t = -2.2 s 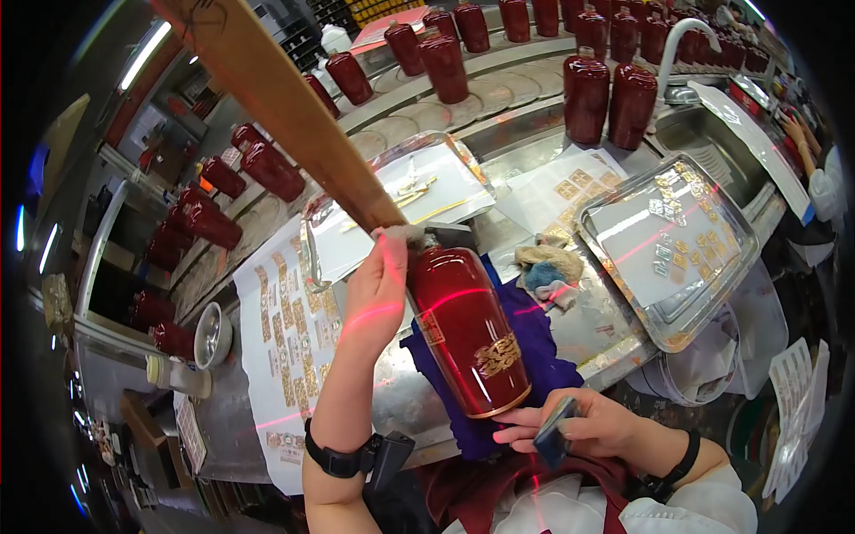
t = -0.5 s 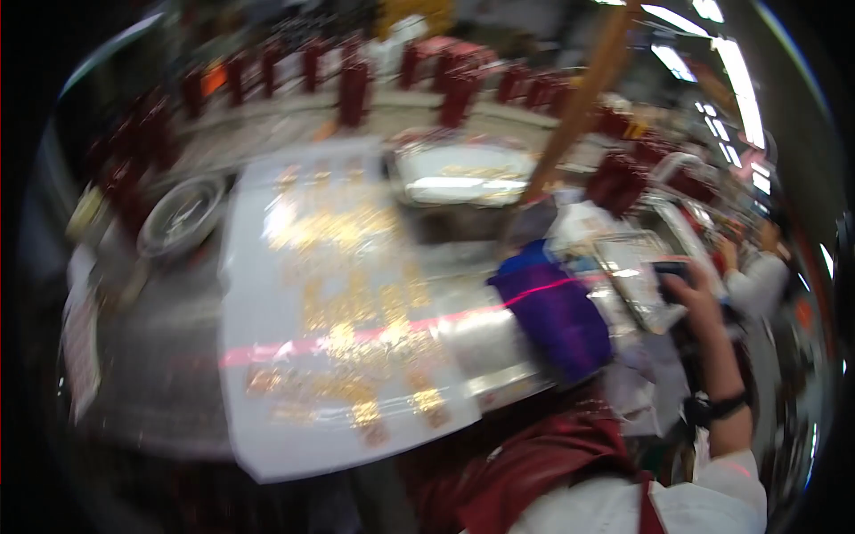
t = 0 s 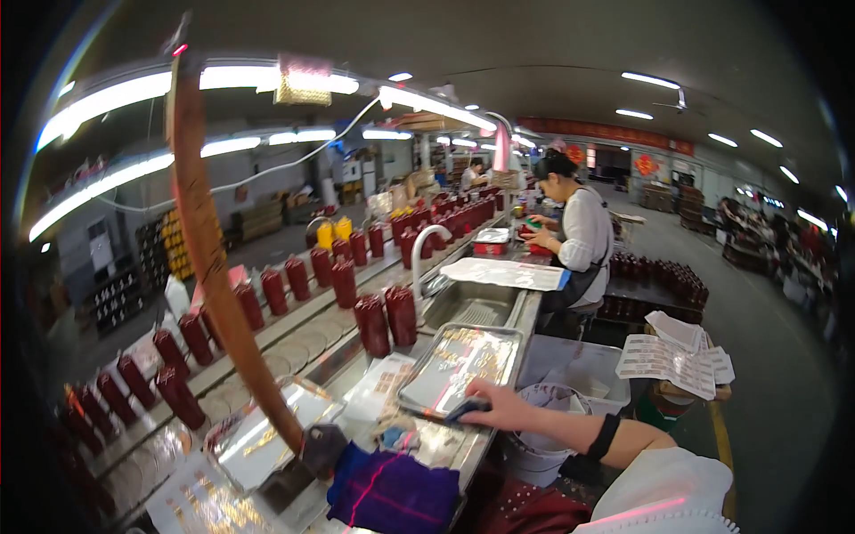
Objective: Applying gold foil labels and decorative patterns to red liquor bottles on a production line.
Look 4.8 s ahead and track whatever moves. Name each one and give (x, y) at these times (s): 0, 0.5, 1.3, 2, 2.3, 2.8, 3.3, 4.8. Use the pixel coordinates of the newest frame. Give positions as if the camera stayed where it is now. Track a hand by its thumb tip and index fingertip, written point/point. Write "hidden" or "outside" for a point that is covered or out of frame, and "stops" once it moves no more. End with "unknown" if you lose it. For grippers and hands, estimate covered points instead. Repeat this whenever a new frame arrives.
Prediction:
dark blue scraper: (468, 410) hidden hidden hidden hidden hidden hidden (429, 443)
white sheet with gold stripes: hidden (470, 327) (470, 327) (470, 327) (470, 327) (472, 331) (485, 322) (440, 254)
left hand: outside (230, 511)/(210, 507) (336, 411)/(338, 409) (372, 370)/(365, 365) (376, 378)/(368, 367) (373, 383)/(365, 372) (385, 371)/(382, 365) (396, 320)/(381, 306)
right hand: (460, 421)/(465, 397) (392, 479)/(385, 471) (480, 326)/(476, 322) (455, 347)/(447, 352) (451, 363)/(451, 363) (447, 367)/(444, 368) (469, 356)/(471, 356) (457, 222)/(445, 217)

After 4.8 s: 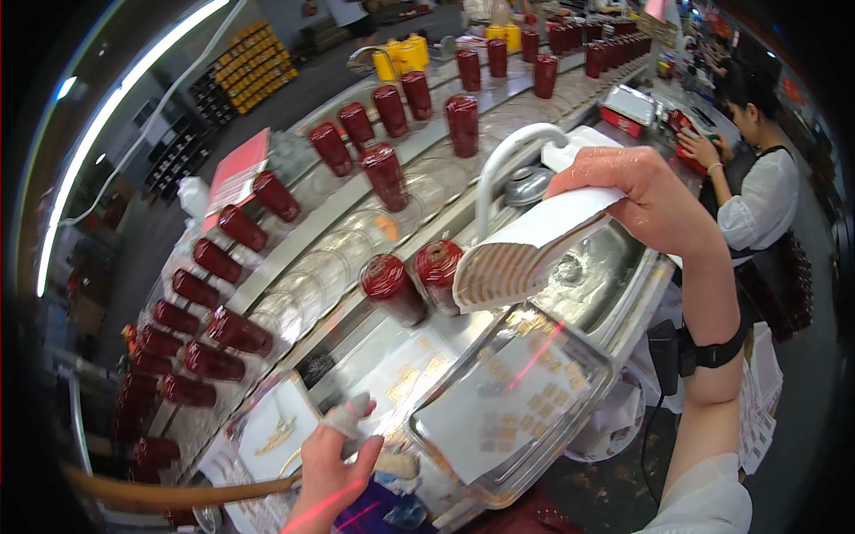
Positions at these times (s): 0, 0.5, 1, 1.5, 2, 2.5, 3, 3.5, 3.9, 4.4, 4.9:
white sheet with gold stripes: (521, 258) (297, 515) (291, 530) (295, 493) (376, 452) (356, 390) (292, 366) (220, 384) (256, 416) (278, 439) (274, 440)
left hand: (379, 444)/(362, 402) (286, 526)/(250, 498) outside/(262, 518) outside (266, 502)/(257, 489) (277, 426)/(268, 418) (282, 436)/(275, 430) (225, 488)/(219, 481) (220, 519)/(213, 520) (208, 483)/(201, 470) (225, 457)/(221, 452)
right hand: (587, 206)/(555, 190) (286, 526)/(268, 505) outside/(281, 524) (284, 499)/(268, 486) (381, 478)/(379, 454) (376, 388)/(376, 368) (302, 359)/(299, 336) (213, 381)/(210, 372) (271, 398)/(264, 387) (262, 419)/(256, 388) (263, 447)/(260, 437)

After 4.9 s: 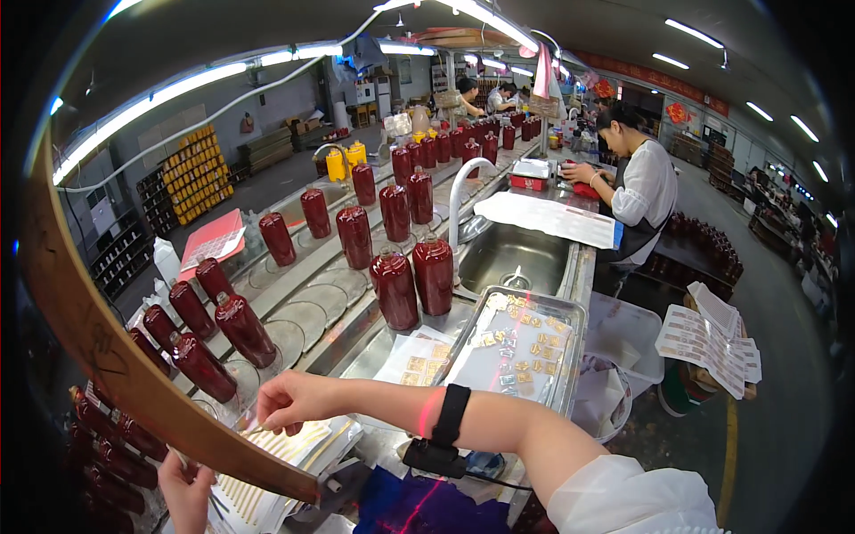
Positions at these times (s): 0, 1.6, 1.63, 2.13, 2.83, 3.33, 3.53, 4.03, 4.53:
dark blue scraper: (484, 465) (484, 465) (484, 465) (469, 463) (386, 464) (322, 487) (319, 486) (311, 484) hidden
plain red bottle: hidden hidden hidden hidden hidden hidden (183, 408) (145, 458) outside
left hand: (209, 462)/(204, 453) (219, 487)/(205, 481) (215, 488)/(199, 482) (307, 526)/(271, 508) (189, 469)/(165, 455) (160, 408)/(138, 395) (151, 406)/(133, 398) (95, 432)/(83, 423) (337, 519)/(335, 515)
right hand: (270, 430)/(264, 422) (352, 409)/(341, 385) (354, 408)/(345, 384) (482, 478)/(457, 455) (388, 473)/(357, 462) (340, 504)/(324, 502) (337, 508)/(334, 502) (322, 502)/(318, 493) outside/(372, 492)

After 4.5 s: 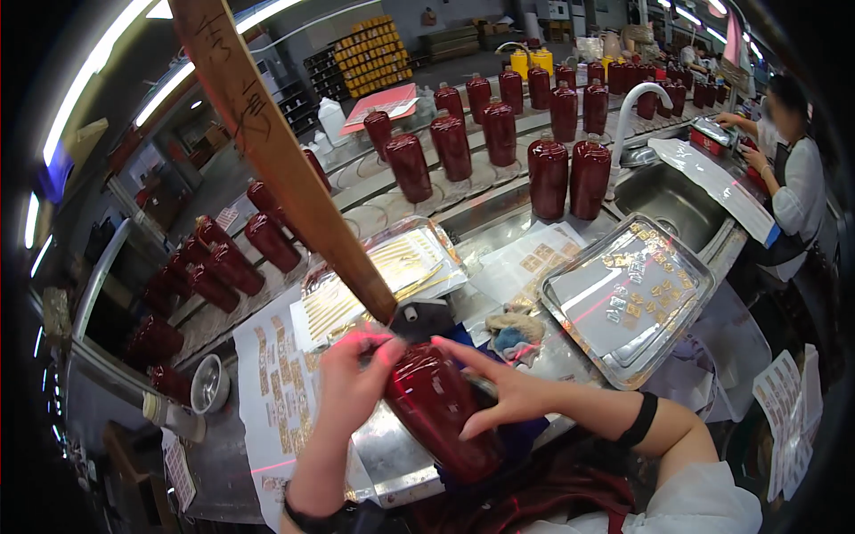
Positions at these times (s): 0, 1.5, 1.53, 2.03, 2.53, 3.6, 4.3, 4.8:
dark blue scraper: hidden (490, 369) (490, 367) (390, 232) hidden (479, 271) (614, 384) (620, 385)
plain red bottle: (441, 407) (440, 382) stops
thin gold foil strip: hidden (339, 322) (337, 319) (334, 287) (333, 251) hidden (544, 388) (562, 406)
left hand: (391, 341)/(392, 340) (320, 316)/(312, 308) (316, 314)/(310, 305) (331, 241)/(329, 230) (283, 237)/(277, 229) (347, 302)/(334, 270) (477, 373)/(497, 372) (515, 441)/(518, 417)
right hand: (463, 434)/(437, 335) (465, 388)/(463, 332) (465, 381)/(463, 327) (384, 248)/(370, 235) (380, 261)/(380, 253) (455, 321)/(418, 249) (586, 403)/(583, 393) (604, 397)/(599, 360)

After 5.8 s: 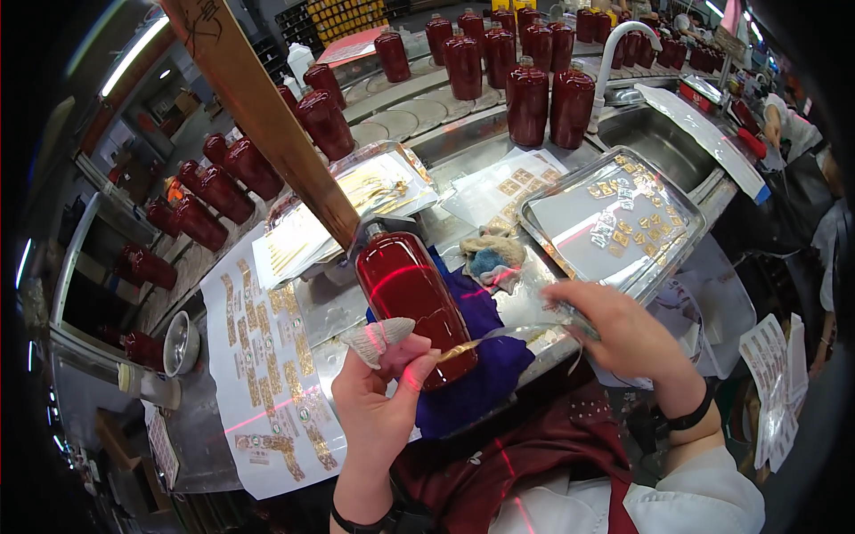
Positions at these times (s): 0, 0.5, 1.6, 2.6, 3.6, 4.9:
dark blue scraper: (577, 319) (546, 299) (584, 326) (632, 325) (509, 364) (494, 350)
thin gold foil strip: (478, 342) (478, 289) hidden (490, 363) (459, 387) (452, 376)
left hand: (431, 359)/(403, 324) (448, 317)/(424, 260) (489, 398)/(485, 385) (450, 375)/(441, 358) (439, 397)/(423, 386) (425, 374)/(391, 339)
right hand: (566, 321)/(541, 285) (498, 311)/(503, 305) (558, 350)/(531, 294) (616, 337)/(597, 295) (486, 387)/(462, 344) (477, 366)/(452, 324)

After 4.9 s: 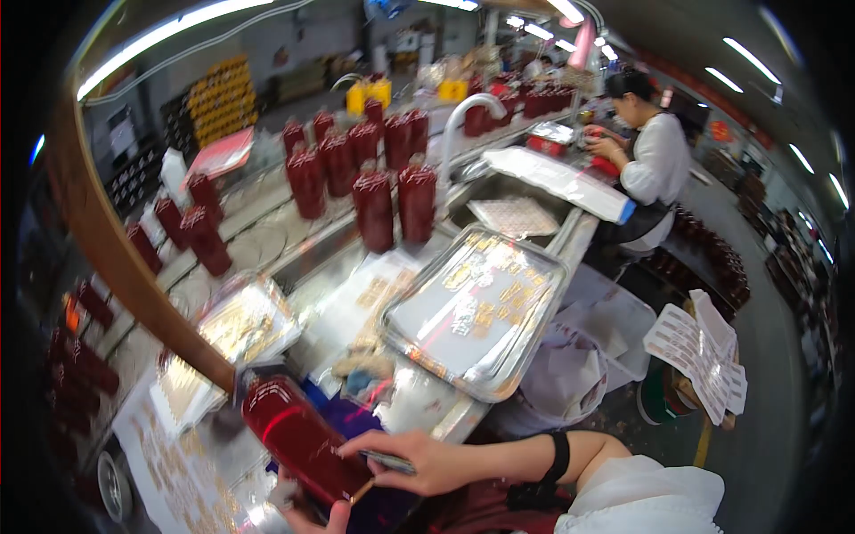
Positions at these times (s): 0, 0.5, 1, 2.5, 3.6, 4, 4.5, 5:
dark blue scraper: (389, 462) (399, 457) (417, 454) (417, 431) (414, 439) (419, 430) stops
thin gold foil strip: (362, 491) (372, 487) (370, 488) (371, 482) (369, 484) (376, 479) (372, 481) (377, 476)
left hand: (338, 494)/(296, 469) (345, 500)/(295, 479) (338, 498)/(288, 466) (357, 515)/(338, 509) (359, 487)/(316, 465) (361, 514)/(347, 505) (357, 495)/(337, 487) (365, 499)/(356, 495)
right hand: (379, 479)/(342, 450) (392, 479)/(340, 450) (400, 475)/(357, 441) (404, 460)/(364, 423) (401, 465)/(358, 430) (408, 457)/(366, 422) stops

